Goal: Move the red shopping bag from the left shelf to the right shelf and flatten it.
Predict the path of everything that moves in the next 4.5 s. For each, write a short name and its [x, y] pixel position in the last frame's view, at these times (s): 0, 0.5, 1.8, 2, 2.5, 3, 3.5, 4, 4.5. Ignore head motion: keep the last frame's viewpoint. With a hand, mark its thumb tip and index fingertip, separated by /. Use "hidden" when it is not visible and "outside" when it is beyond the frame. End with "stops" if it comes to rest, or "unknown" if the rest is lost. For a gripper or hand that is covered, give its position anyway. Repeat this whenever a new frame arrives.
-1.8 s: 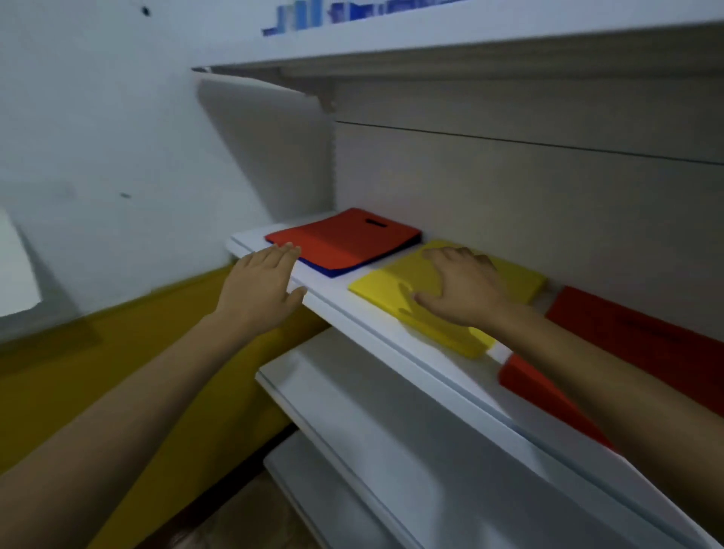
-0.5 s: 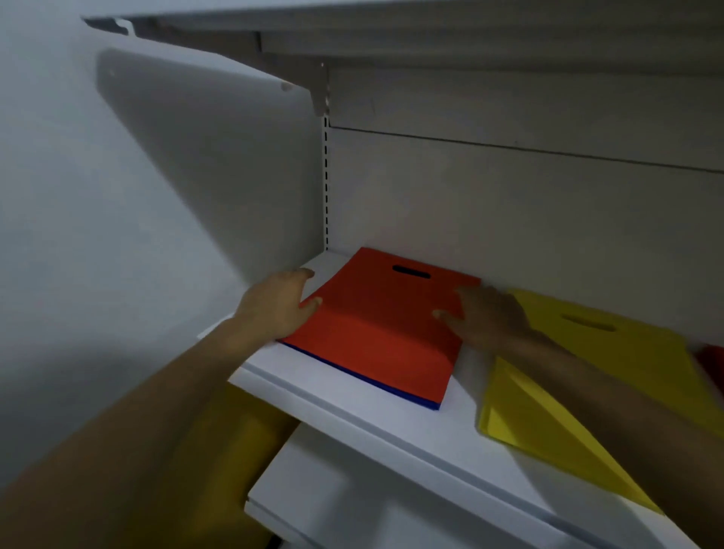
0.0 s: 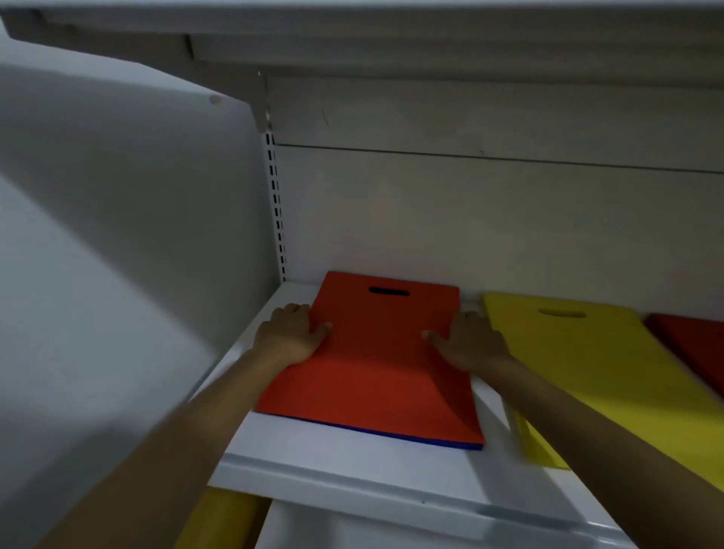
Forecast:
red shopping bag: [379, 353] [381, 351] [386, 326] [443, 299] outside outside outside outside outside
left hand: [331, 322]/[311, 310] [328, 320]/[318, 302] [306, 279]/[301, 283] [359, 246]/[352, 248] [715, 309]/[703, 314] outside outside outside/[690, 377] outside
right hand: [422, 328]/[454, 315] [424, 334]/[447, 324] [476, 303]/[468, 308] [550, 297]/[537, 303] outside outside outside outside outside

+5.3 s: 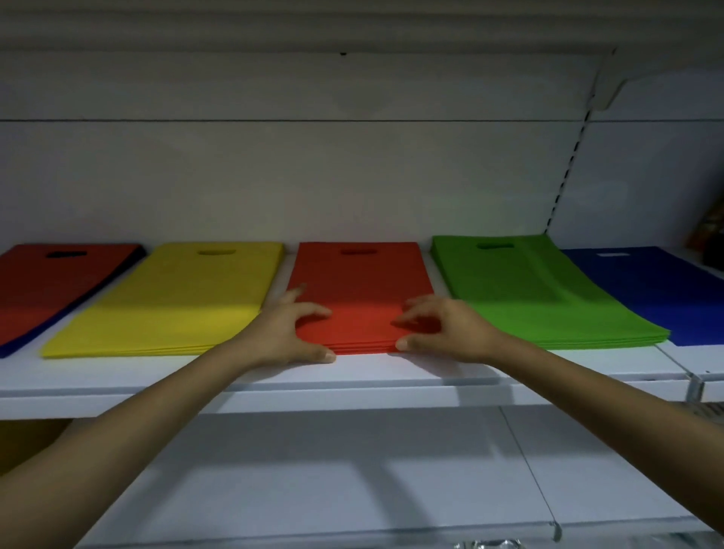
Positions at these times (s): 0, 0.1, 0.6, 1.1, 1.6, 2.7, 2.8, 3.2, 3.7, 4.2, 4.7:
red shopping bag: [45, 285] [45, 285] [45, 285] [45, 285] [45, 285] [48, 303] [46, 302] [44, 298] [28, 279] [127, 253] [335, 260]
left hand: [339, 355]/[333, 310] [338, 359]/[335, 321] [319, 315]/[309, 282] [123, 324]/[118, 280] outside outside outside outside outside [9, 223]/[27, 208] [246, 220]/[253, 205]
right hand: [397, 338]/[396, 315] [398, 352]/[394, 328] [364, 288]/[371, 257] [237, 280]/[235, 235] [117, 281]/[131, 250] [48, 281]/[102, 284] [44, 281]/[93, 284] [60, 276]/[85, 274] [43, 240]/[63, 243] [151, 220]/[163, 232] [382, 227]/[394, 240]

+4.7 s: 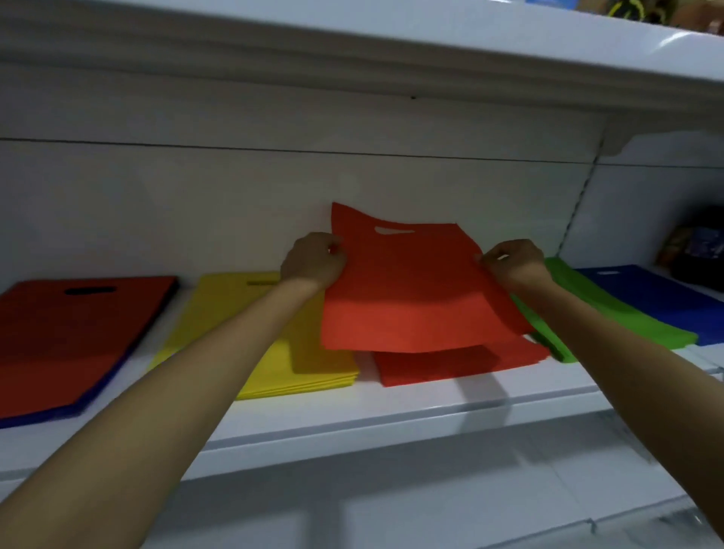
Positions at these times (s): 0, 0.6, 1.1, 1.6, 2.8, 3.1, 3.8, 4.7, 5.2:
red shopping bag: [409, 285] [423, 318] [420, 319] [420, 313] [420, 313] [420, 313] [420, 313] [420, 313] hidden
red shopping bag: [62, 340] [62, 340] [62, 340] [62, 340] [79, 346] [71, 346] [79, 267] [429, 259] [420, 320]
left hand: [339, 248]/[337, 234] [390, 309]/[370, 299] [405, 291]/[386, 289] [330, 273]/[317, 265] outside outside outside [362, 236]/[366, 227] [383, 319]/[376, 301]
right hand: [470, 254]/[478, 266] [479, 295]/[486, 290] [468, 302]/[475, 302] [403, 272]/[414, 269] [106, 330]/[155, 333] [101, 330]/[128, 351] [121, 250]/[157, 252] [495, 229]/[495, 240] [483, 296]/[488, 297]

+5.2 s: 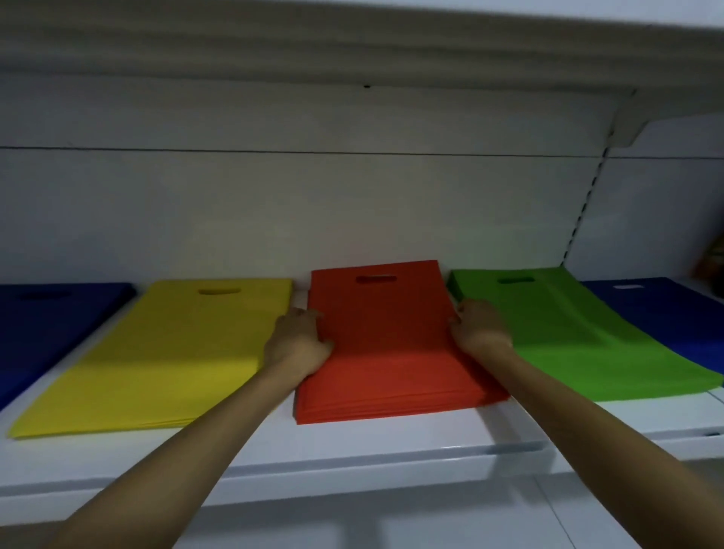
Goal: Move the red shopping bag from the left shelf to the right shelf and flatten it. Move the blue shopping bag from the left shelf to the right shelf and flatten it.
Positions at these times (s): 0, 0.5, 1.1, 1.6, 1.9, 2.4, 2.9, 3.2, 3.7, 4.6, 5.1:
red shopping bag: [390, 336] [386, 340] [383, 338] [377, 324] stops
blue shopping bag: [40, 331] [40, 331] [40, 331] [40, 331] [40, 331] [40, 331] [28, 357] [23, 356] [9, 358] [7, 331] outside
left hand: [326, 338]/[324, 316] [333, 322]/[321, 306] [314, 294]/[310, 291] [197, 297]/[195, 266] [30, 301]/[30, 273] outside outside outside outside outside outside
right hand: [452, 314]/[460, 314] [441, 323]/[444, 324] [424, 310]/[432, 302] [282, 279]/[301, 244] [125, 295]/[157, 272] [34, 329]/[92, 320] [40, 328]/[97, 320] [38, 326]/[86, 330] [36, 327]/[33, 313] [32, 305]/[46, 297] [35, 297]/[58, 313]

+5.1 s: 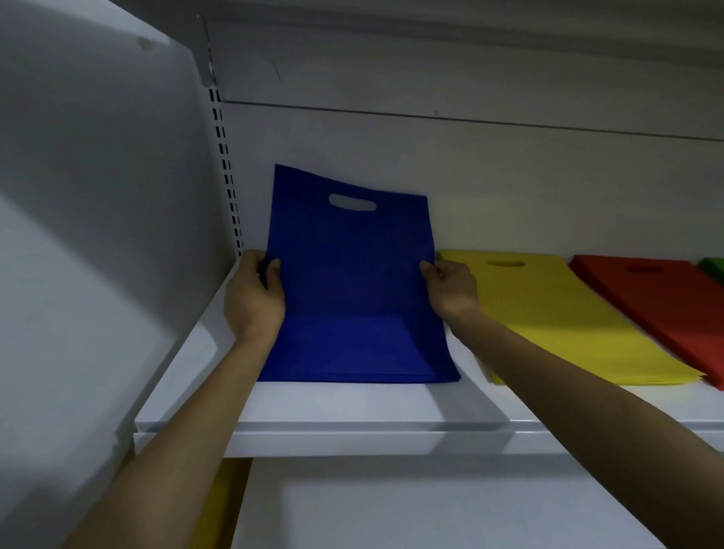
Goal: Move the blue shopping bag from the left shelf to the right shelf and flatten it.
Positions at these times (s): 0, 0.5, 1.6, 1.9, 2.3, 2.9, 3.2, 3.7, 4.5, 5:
blue shopping bag: [354, 283] [529, 266] outside outside outside outside outside outside outside outside
left hand: [270, 260]/[274, 263] [414, 224]/[410, 227] outside outside outside outside outside outside outside outside
right hand: [423, 259]/[422, 275] [608, 243]/[602, 274] outside outside outside outside outside outside outside outside

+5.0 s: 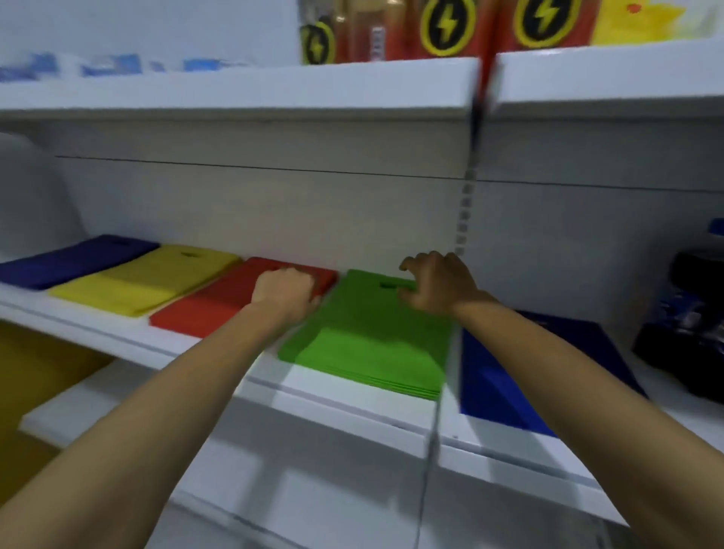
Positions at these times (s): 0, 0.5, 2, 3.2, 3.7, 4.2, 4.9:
blue shopping bag: [74, 260] [74, 260] [74, 260] [82, 265] [72, 247] [91, 238] [114, 367]
left hand: [325, 293]/[312, 282] outside [19, 250]/[26, 246] [52, 238]/[56, 245] [35, 217]/[43, 223] [56, 198]/[65, 209] [102, 264]/[119, 279]
right hand: [400, 289]/[403, 261] [29, 318]/[37, 275] [93, 252]/[119, 246] [94, 253]/[113, 246] [90, 239]/[99, 243] [101, 220]/[113, 232] [61, 397]/[72, 429]

